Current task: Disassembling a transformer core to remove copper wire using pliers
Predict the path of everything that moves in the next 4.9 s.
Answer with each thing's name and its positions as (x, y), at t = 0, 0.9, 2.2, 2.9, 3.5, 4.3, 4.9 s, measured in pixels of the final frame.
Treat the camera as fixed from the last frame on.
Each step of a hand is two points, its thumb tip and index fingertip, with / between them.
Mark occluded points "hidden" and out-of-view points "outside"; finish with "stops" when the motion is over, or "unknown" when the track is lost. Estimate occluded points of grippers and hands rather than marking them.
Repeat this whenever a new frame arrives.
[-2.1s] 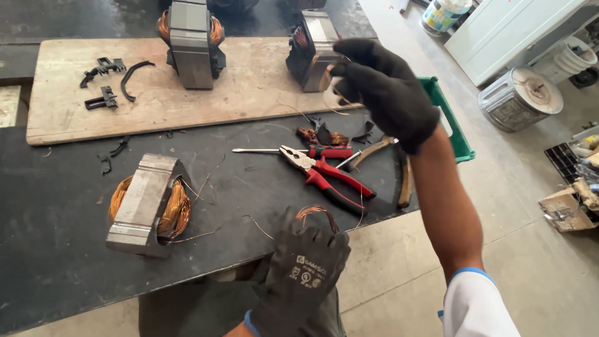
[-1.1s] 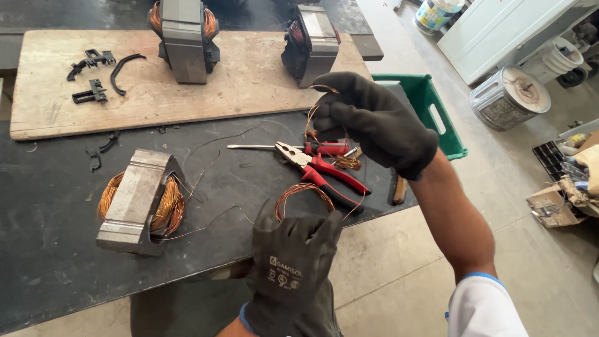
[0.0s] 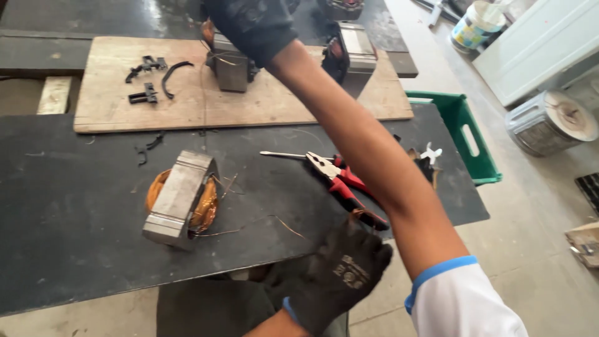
steel core with copper windings: (181, 198) (181, 198) (205, 212) (197, 210) (195, 209) (197, 218) (192, 211)
reddish copper wire coil: (361, 219) (359, 223) (402, 206) stops
orange copper coil with trailing strand: (210, 39) (197, 40) stops
left hand: (381, 253)/(385, 243) (184, 267)/(152, 248) (194, 278)/(199, 266) (177, 264)/(173, 240) (180, 267)/(182, 251) (170, 277)/(178, 290) (171, 257)/(189, 284)
right hand: (226, 57)/(220, 20) (303, 232)/(283, 208) (260, 209)/(250, 205) (310, 172)/(314, 167) (248, 228)/(241, 217) (228, 209)/(219, 200) (218, 209)/(212, 194)

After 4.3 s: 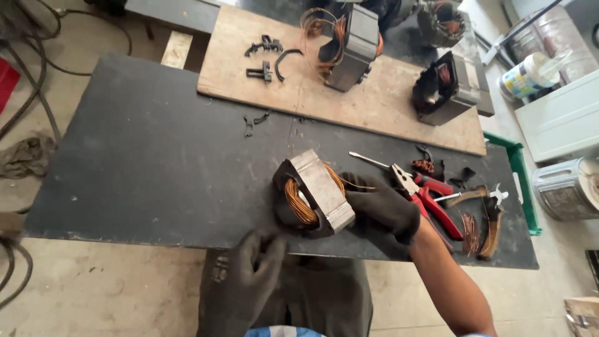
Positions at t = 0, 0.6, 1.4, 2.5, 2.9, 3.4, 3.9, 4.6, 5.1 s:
steel core with copper windings: (315, 193) (320, 185) (328, 186) stops
left hand: (280, 239)/(281, 252) (283, 221)/(291, 249) (276, 203)/(285, 217) (279, 208)/(281, 197) (311, 225)/(314, 247) (291, 219)/(300, 242) (287, 215)/(289, 222) (267, 187)/(267, 181) (268, 203)/(275, 215)
right hand: (333, 192)/(319, 181) (329, 189)/(319, 174) (337, 193)/(334, 195) (340, 182)/(336, 187) (333, 186)/(331, 184) (324, 188)/(324, 180) (324, 186)/(313, 160) (324, 191)/(317, 162) (342, 184)/(331, 178)

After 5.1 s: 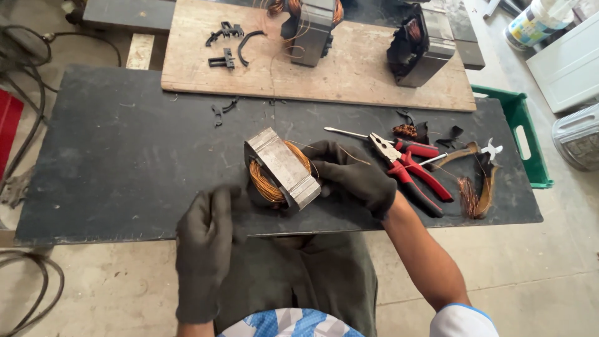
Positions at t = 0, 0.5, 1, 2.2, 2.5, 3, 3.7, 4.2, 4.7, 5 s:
left hand: (230, 193)/(243, 203) (259, 201)/(263, 221) (252, 198)/(253, 184) (274, 213)/(287, 244) (264, 206)/(278, 238) (244, 196)/(245, 180) (249, 171)/(249, 172) (244, 194)/(248, 181) (272, 211)/(273, 223) (272, 208)/(275, 213)
right hand: (308, 164)/(299, 160) (293, 176)/(279, 153) (290, 171)/(279, 148) (298, 181)/(283, 169) (294, 176)/(290, 169) (290, 171)/(277, 148) (285, 171)/(281, 142) (304, 169)/(302, 172) (296, 166)/(298, 171) (289, 177)/(275, 158)

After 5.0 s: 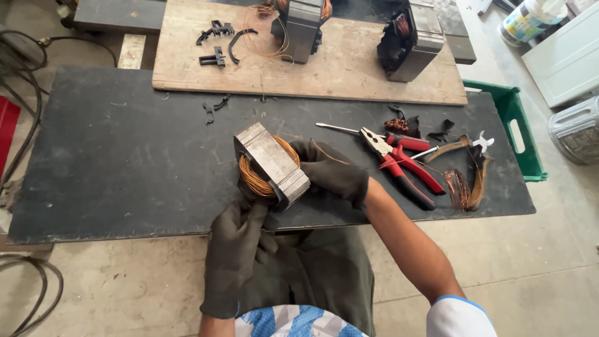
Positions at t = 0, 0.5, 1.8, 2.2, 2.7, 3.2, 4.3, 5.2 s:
loose thin copper wire loops: hidden hidden (302, 144) (301, 143) (304, 147) (321, 157) (398, 157) (401, 179)
left hand: (262, 202)/(266, 208) (246, 192)/(249, 185) (248, 194)/(250, 186) (245, 195)/(248, 182) (266, 204)/(273, 228) (256, 198)/(260, 219) (366, 176)/(331, 140) (342, 172)/(336, 181)
right hand: (278, 171)/(264, 153) (275, 170)/(255, 146) (282, 163)/(262, 138) (279, 157)/(271, 148) (286, 166)/(273, 163) (306, 147)/(294, 148) (394, 140)/(380, 136) (387, 224)/(374, 202)

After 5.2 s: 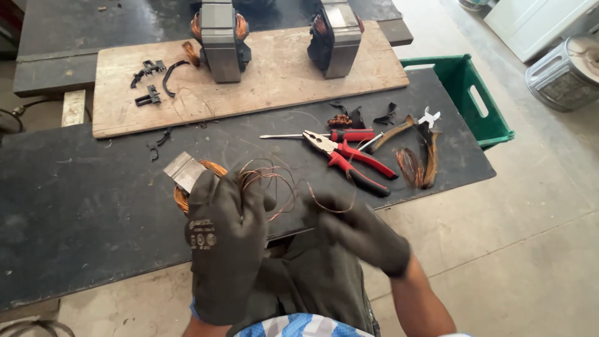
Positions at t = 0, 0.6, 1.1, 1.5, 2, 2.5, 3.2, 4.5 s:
reddish copper wire coil: (410, 168) (410, 168) (410, 168) (410, 168) (410, 168) (410, 168) (410, 168) (273, 324)
loose thin copper wire loops: (267, 187) (271, 211) (293, 226) (261, 244) (275, 254) stops
small tightly wound copper bundle: (341, 120) (341, 120) (341, 120) (341, 120) (341, 120) (341, 120) (518, 116) (364, 325)
left hand: (256, 184)/(258, 194) (274, 211)/(282, 209) (295, 246)/(300, 270) (246, 263)/(255, 265) (292, 326)/(287, 317) (400, 246)/(388, 228) (416, 272)/(412, 250) (352, 324)/(348, 315)
right hand: (322, 224)/(307, 204) (299, 211)/(297, 218) (314, 220)/(322, 224) (416, 193)/(409, 176) (427, 189)/(430, 198) (371, 131)/(363, 121) (526, 126)/(530, 102) (376, 321)/(361, 320)

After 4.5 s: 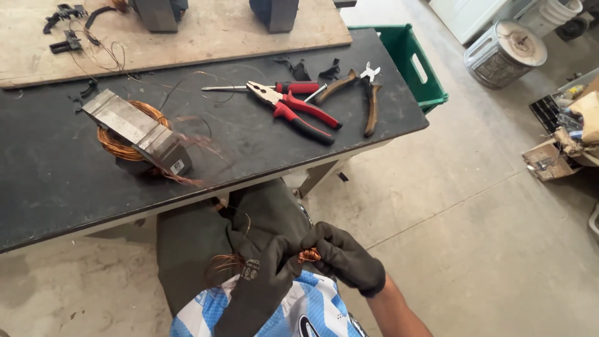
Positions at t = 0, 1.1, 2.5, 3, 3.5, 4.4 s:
reddish copper wire coil: (225, 270) (224, 292) (241, 248) (263, 246) (255, 244) (262, 238)
small tightly wound copper bundle: (310, 255) (292, 232) (307, 224) (304, 238) (279, 273) (284, 237)
left hand: (299, 257)/(297, 250) (283, 266)/(288, 265) (248, 284)/(215, 271) (253, 247)/(257, 237) (240, 241)/(243, 234) (248, 236)/(255, 244)
right hand: (319, 244)/(307, 248) (302, 236)/(308, 242) (318, 229)/(321, 230) (315, 239)/(316, 245) (284, 267)/(288, 265) (293, 237)/(295, 240)

